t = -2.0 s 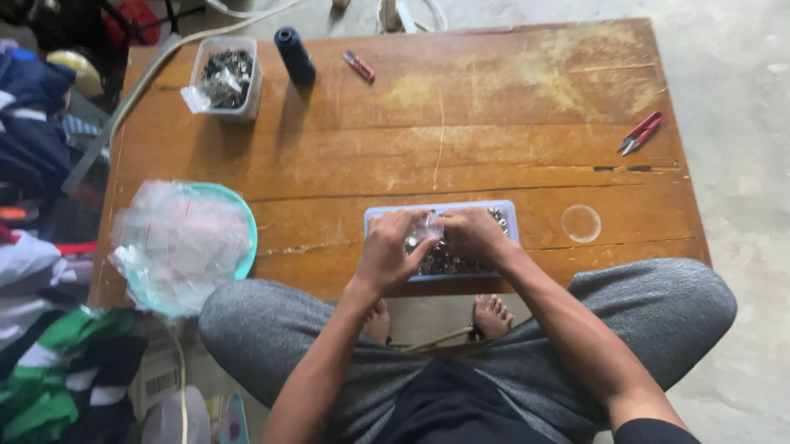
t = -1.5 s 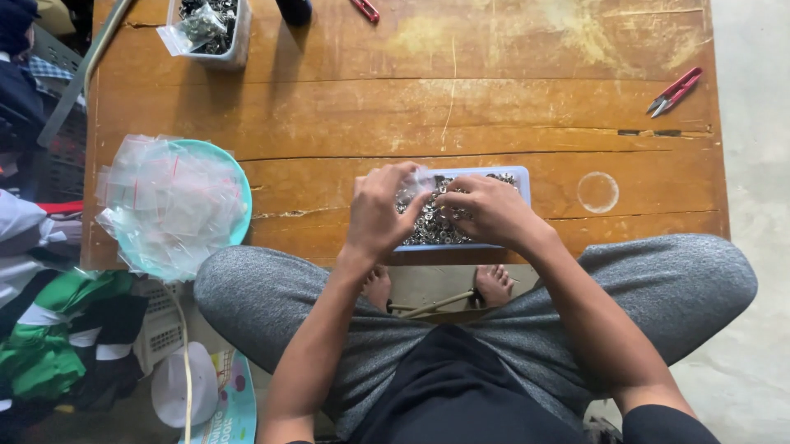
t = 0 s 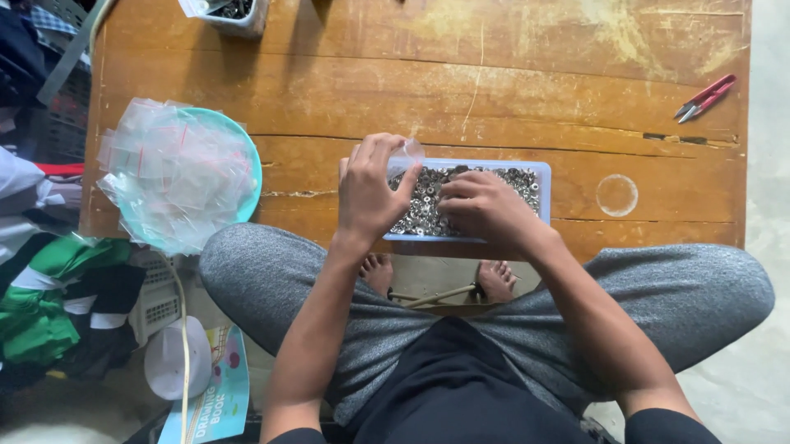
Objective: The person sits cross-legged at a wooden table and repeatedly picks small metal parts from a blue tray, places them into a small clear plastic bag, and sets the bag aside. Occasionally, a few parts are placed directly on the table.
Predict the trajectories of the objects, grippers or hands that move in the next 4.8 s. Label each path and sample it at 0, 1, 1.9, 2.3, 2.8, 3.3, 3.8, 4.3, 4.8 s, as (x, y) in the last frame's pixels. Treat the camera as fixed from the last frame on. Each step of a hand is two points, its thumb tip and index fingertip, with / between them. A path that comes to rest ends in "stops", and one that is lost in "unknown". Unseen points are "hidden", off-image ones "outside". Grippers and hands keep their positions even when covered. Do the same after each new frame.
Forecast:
small clear plastic bag: (405, 160) (425, 177) (431, 181) (443, 183) (448, 196) (452, 198) (457, 201) (453, 197) (455, 195)
left hand: (418, 166)/(406, 144) (434, 188)/(424, 162) (442, 191)/(431, 165) (460, 202)/(450, 160) (468, 211)/(459, 181) (474, 214)/(463, 177) (479, 216)/(468, 180) (480, 206)/(473, 186) (479, 210)/(474, 174)
right hand: (445, 218)/(441, 213) (473, 223)/(466, 176) (485, 198)/(480, 194) (496, 192)/(483, 186) (499, 191)/(487, 190) (487, 192)/(481, 185) (484, 199)/(476, 187) (486, 197)/(484, 180) (487, 193)/(479, 186)

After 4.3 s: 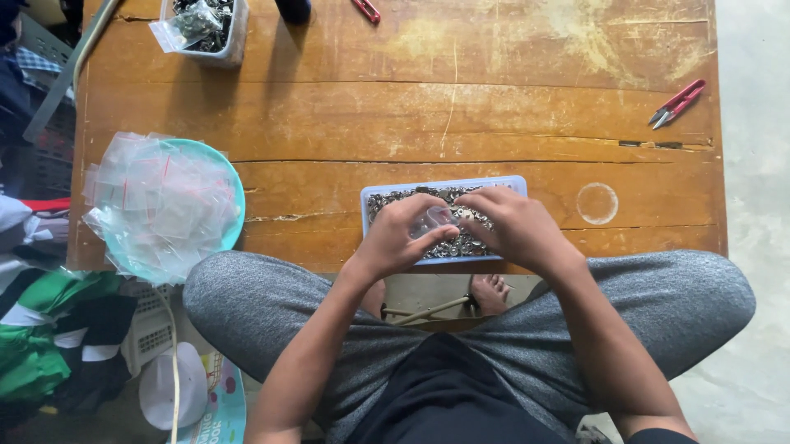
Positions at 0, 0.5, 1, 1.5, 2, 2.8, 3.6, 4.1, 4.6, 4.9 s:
small clear plastic bag: (431, 223) (433, 220) (429, 223) (433, 228) (435, 224) (435, 223) (435, 222) (419, 211) (418, 207) (402, 199)
left hand: (458, 231)/(451, 211) (457, 235)/(451, 199) (456, 226)/(441, 215) (446, 232)/(440, 218) (451, 235)/(434, 219) (444, 229)/(433, 215) (449, 224)/(438, 213) (431, 231)/(432, 189) (430, 223)/(426, 191) (426, 205)/(411, 185)
right hand: (465, 220)/(462, 204) (467, 214)/(459, 208) (467, 214)/(460, 208) (455, 224)/(441, 220) (458, 232)/(455, 213) (460, 218)/(454, 209) (461, 213)/(455, 202) (481, 214)/(478, 193) (473, 219)/(472, 207) (472, 208)/(462, 198)

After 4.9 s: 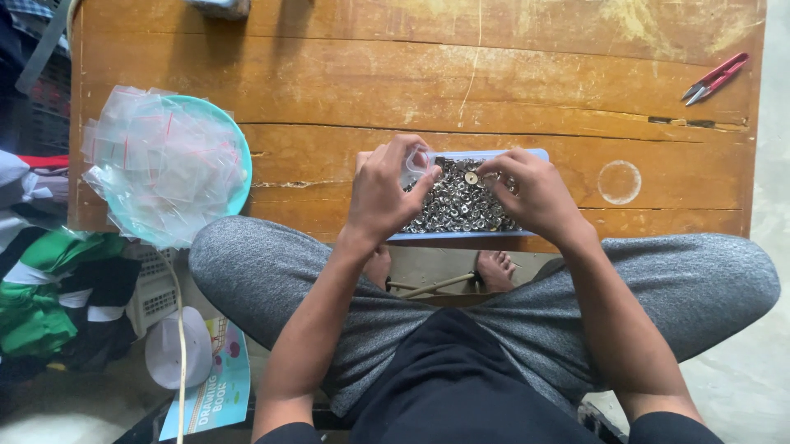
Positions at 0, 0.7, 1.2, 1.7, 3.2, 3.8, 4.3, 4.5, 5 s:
small clear plastic bag: (416, 168) (418, 169) (420, 172) (420, 173) (421, 179) (421, 173) (423, 176) (428, 181) (433, 191)
flat brass disc with center hole: (472, 178) (472, 178) (472, 178) (472, 178) (547, 100) stops
left hand: (441, 175)/(427, 153) (442, 176)/(430, 153) (444, 179)/(434, 158) (445, 178)/(437, 160) (440, 184)/(434, 171) (435, 185)/(432, 162) (437, 188)/(436, 165) (439, 193)/(439, 169) (443, 198)/(446, 172)
right hand: (487, 181)/(478, 170) (539, 114)/(543, 109) (543, 101)/(554, 89) (503, 142)/(493, 134) (558, 99)/(558, 94) (486, 186)/(488, 158) (478, 186)/(461, 171) (490, 184)/(472, 165) (494, 182)/(472, 168)

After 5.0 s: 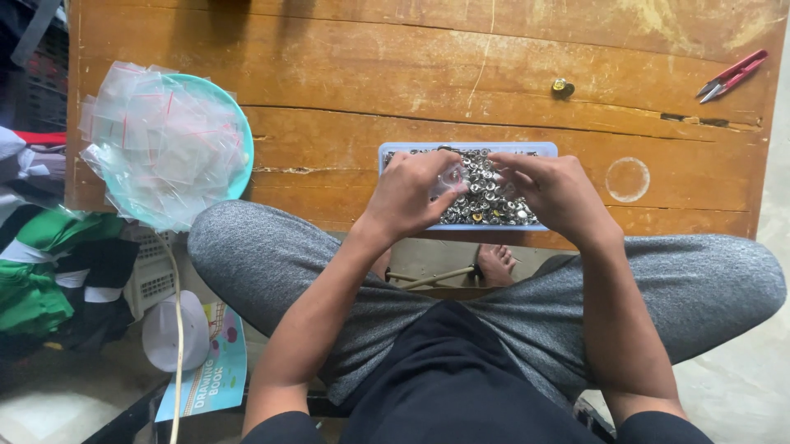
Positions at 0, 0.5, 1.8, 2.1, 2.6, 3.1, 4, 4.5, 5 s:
small clear plastic bag: (449, 183) (461, 191) (450, 174) (451, 185) (453, 170) (451, 170) (441, 167) (448, 169) (450, 169)
left hand: (459, 191)/(464, 164) (466, 203)/(470, 173) (469, 193)/(454, 155) (477, 193)/(474, 167) (480, 188)/(464, 153) (473, 185)/(458, 151) (462, 180)/(447, 151) (465, 182)/(449, 155) (467, 183)/(452, 156)
right hand: (512, 176)/(491, 161) (492, 186)/(476, 171) (459, 211)/(453, 163) (457, 197)/(459, 177) (490, 174)/(477, 164) (501, 175)/(485, 162) (498, 174)/(502, 168) (508, 174)/(508, 169) (508, 169)/(509, 166)

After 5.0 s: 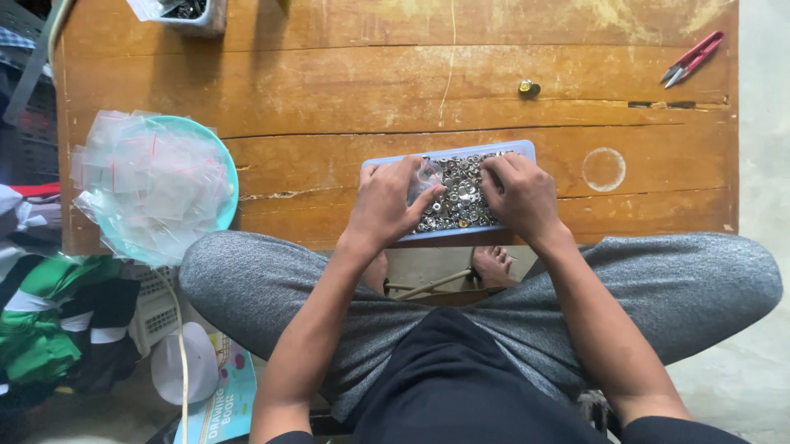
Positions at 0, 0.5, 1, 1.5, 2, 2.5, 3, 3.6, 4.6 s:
small clear plastic bag: (425, 180) (428, 183) (434, 194) (435, 194) (434, 196) (442, 200) (444, 200) (436, 190) (426, 197)
left hand: (442, 192)/(425, 168) (443, 196)/(427, 170) (448, 203)/(439, 174) (448, 205)/(442, 176) (448, 204)/(438, 177) (449, 213)/(447, 184) (449, 213)/(447, 183) (442, 201)/(434, 174) (444, 210)/(439, 189)
right hand: (483, 174)/(484, 170) (479, 172)/(473, 166) (454, 191)/(450, 179) (458, 191)/(451, 179) (474, 170)/(465, 158) (466, 177)/(463, 172) (473, 169)/(463, 162) (469, 178)/(453, 166) (452, 187)/(446, 172)

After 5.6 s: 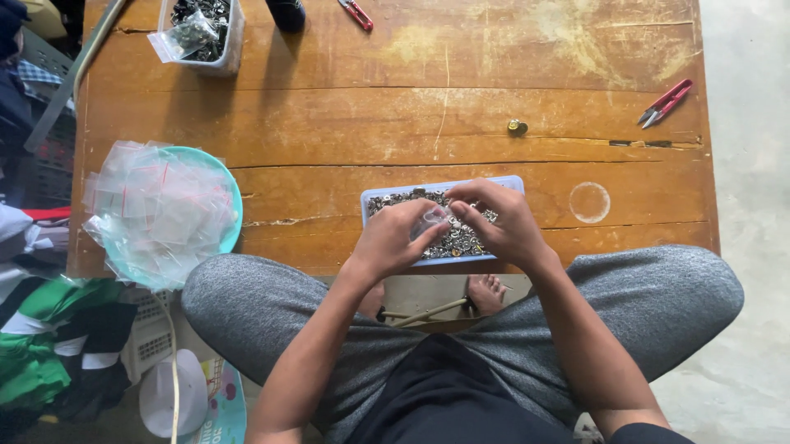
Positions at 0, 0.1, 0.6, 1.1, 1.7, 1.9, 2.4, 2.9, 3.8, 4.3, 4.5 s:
right hand: (451, 204)/(445, 193) (451, 199)/(446, 188) (426, 231)/(434, 218) (444, 221)/(442, 221) (445, 210)/(441, 207) (446, 209)/(440, 207) (454, 214)/(442, 211) (451, 205)/(444, 201) (444, 220)/(440, 208) stops

